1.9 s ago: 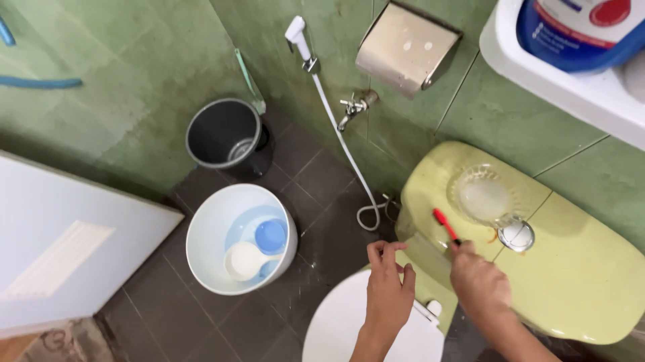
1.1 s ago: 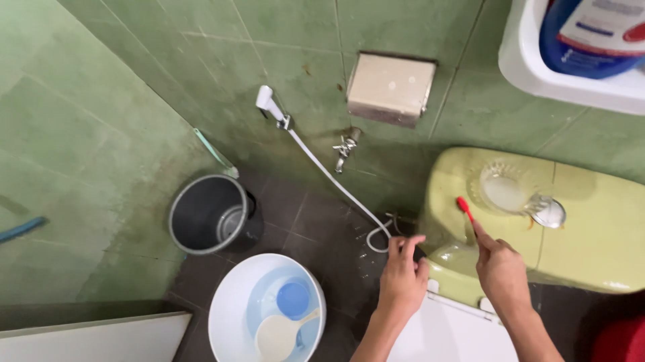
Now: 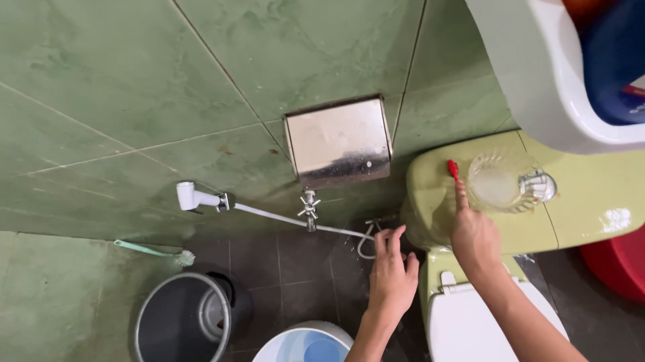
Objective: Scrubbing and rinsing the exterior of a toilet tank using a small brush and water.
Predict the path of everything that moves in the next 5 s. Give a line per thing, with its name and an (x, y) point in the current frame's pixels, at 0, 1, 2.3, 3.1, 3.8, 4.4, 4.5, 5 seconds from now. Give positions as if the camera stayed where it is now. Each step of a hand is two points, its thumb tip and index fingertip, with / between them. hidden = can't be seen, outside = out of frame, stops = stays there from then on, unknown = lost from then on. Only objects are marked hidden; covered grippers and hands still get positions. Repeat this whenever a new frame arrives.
red and black toothbrush: (457, 179) (500, 236) hidden (537, 162) (446, 208) (473, 184) (535, 170) (529, 168)
clear glass bowl: (497, 183) (497, 183) (390, 237) (413, 240) (423, 246) (430, 251) (431, 252) (458, 257)
left hand: (414, 255)/(402, 228) (442, 227)/(432, 209) (366, 242)/(360, 229) (388, 243)/(388, 220) (396, 248)/(400, 223) (401, 252)/(404, 224) (401, 252)/(403, 225) (426, 257)/(423, 229)
right hand: (468, 228)/(467, 185) (524, 267)/(516, 241) (490, 190)/(495, 189) (531, 173)/(544, 192) (461, 232)/(473, 225) (504, 208)/(500, 195) (531, 194)/(541, 201) (554, 203)/(539, 164)

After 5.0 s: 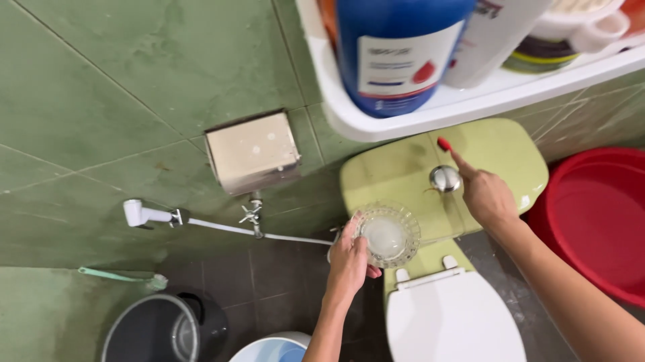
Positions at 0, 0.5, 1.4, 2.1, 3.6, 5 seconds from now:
red and black toothbrush: (450, 152) (474, 145) hidden (446, 152) (447, 188) (458, 207)
clear glass bowl: (385, 235) (419, 217) (424, 198) (417, 208) (408, 178) (403, 183)
left hand: (360, 240)/(361, 215) (397, 228)/(384, 203) (402, 209)/(394, 182) (396, 220)/(387, 192) (424, 194)/(396, 171) (427, 201)/(365, 168)
right hand: (473, 181)/(459, 147) (482, 172)/(468, 158) (439, 162)/(429, 147) (467, 162)/(455, 155) (457, 203)/(474, 207) (468, 216)/(481, 223)

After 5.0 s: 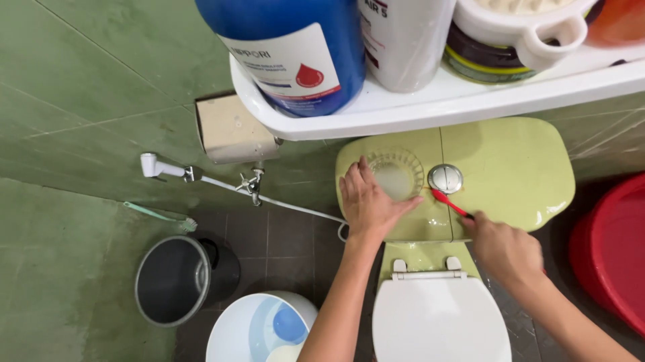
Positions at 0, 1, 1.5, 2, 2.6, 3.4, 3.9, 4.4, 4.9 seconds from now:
red and black toothbrush: (459, 210) (449, 192) (449, 187) (449, 199) (487, 180) (385, 277) (346, 262) (362, 262) (358, 269)
white plastic water dipper: (287, 355) (287, 355) (287, 355) (287, 355) (287, 355) (287, 355) (309, 357) (270, 351) (282, 337)
left hand: (420, 199)/(360, 156) (420, 200)/(367, 153) (418, 202)/(367, 152) (418, 200)/(366, 149) (406, 201)/(351, 164) (345, 354)/(340, 350) (345, 314)/(353, 316) (316, 335)/(317, 341) (323, 341)/(310, 340)
right hand: (467, 221)/(482, 230) (459, 206)/(482, 216) (468, 205)/(493, 206) (457, 218)/(480, 224) (488, 198)/(497, 218) (384, 279)/(390, 295) (345, 261)/(346, 273) (359, 257)/(363, 269) (353, 255)/(359, 266)

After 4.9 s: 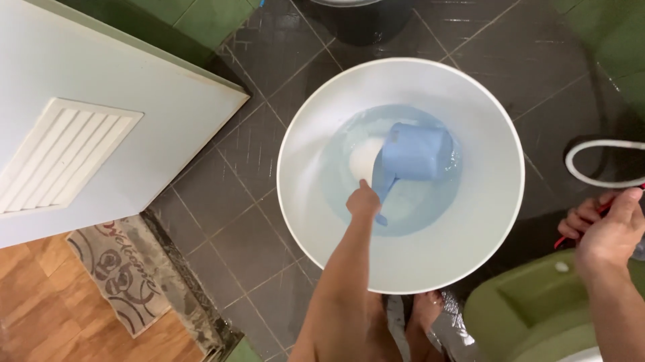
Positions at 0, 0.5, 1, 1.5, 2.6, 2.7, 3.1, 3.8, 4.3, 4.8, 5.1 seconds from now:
red and black toothbrush: (603, 208) outside outside hidden hidden hidden hidden outside hidden hidden hidden
white plastic water dipper: (367, 161) (386, 226) (613, 351) hidden hidden outside hidden outside hidden hidden hidden
left hand: (375, 200)/(361, 185) (366, 253)/(360, 254) (460, 325)/(449, 307) outside unknown
right hand: (643, 188)/(604, 203) outside/(628, 275) outside unknown

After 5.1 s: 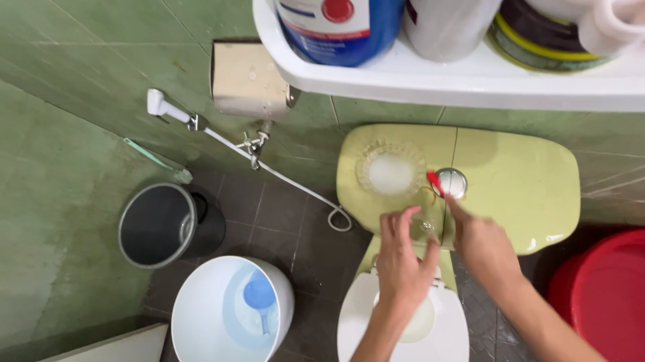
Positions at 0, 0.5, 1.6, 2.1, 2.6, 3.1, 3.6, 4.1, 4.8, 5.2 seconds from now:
red and black toothbrush: (440, 189) (462, 190) (476, 186) (487, 207) (453, 214) (502, 175) (437, 193) (453, 191) (453, 166) (456, 168)
left hand: (433, 240)/(416, 210) (498, 221)/(500, 217) (425, 210)/(416, 189) (416, 213)/(406, 192) (415, 215)/(404, 194) (409, 216)/(398, 195) (408, 216)/(398, 196) (409, 212)/(398, 191) (418, 209)/(408, 187) (417, 205)/(406, 183)
right hand: (460, 219)/(452, 191) (496, 223)/(490, 203) (479, 209)/(501, 232) (492, 223)/(517, 244) (463, 232)/(487, 249) (520, 195)/(507, 172) (451, 217)/(447, 198) (466, 207)/(500, 225) (470, 159)/(489, 156) (481, 160)/(494, 158)

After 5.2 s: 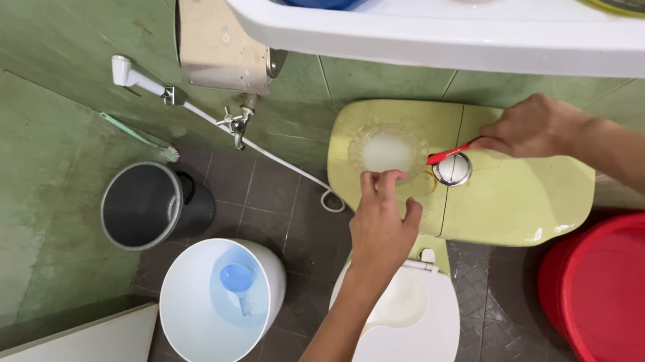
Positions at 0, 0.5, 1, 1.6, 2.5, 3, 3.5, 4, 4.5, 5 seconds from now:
red and black toothbrush: (453, 152) (452, 144) (469, 131) (458, 135) (479, 196) (461, 254) (439, 272) (525, 295) (584, 200) (556, 260)
white plastic water dipper: (399, 299) (399, 299) (399, 299) (399, 299) (399, 299) (399, 299) (392, 282) (454, 321) (511, 284) (481, 296)
left hand: (412, 199)/(401, 174) (410, 197)/(399, 173) (412, 201)/(402, 175) (414, 200)/(403, 174) (410, 218)/(398, 192) (390, 259)/(381, 242) (372, 291)/(371, 289) (402, 296)/(392, 289) (427, 235)/(414, 247) (415, 279)/(401, 285)
right hand: (481, 144)/(494, 140) (473, 145)/(486, 140) (491, 134)/(504, 129) (484, 155)/(489, 140) (487, 216)/(513, 238) (443, 268)/(457, 282) (419, 289)/(428, 289) (488, 314)/(501, 320) (545, 238)/(548, 259) (512, 292)/(524, 294)

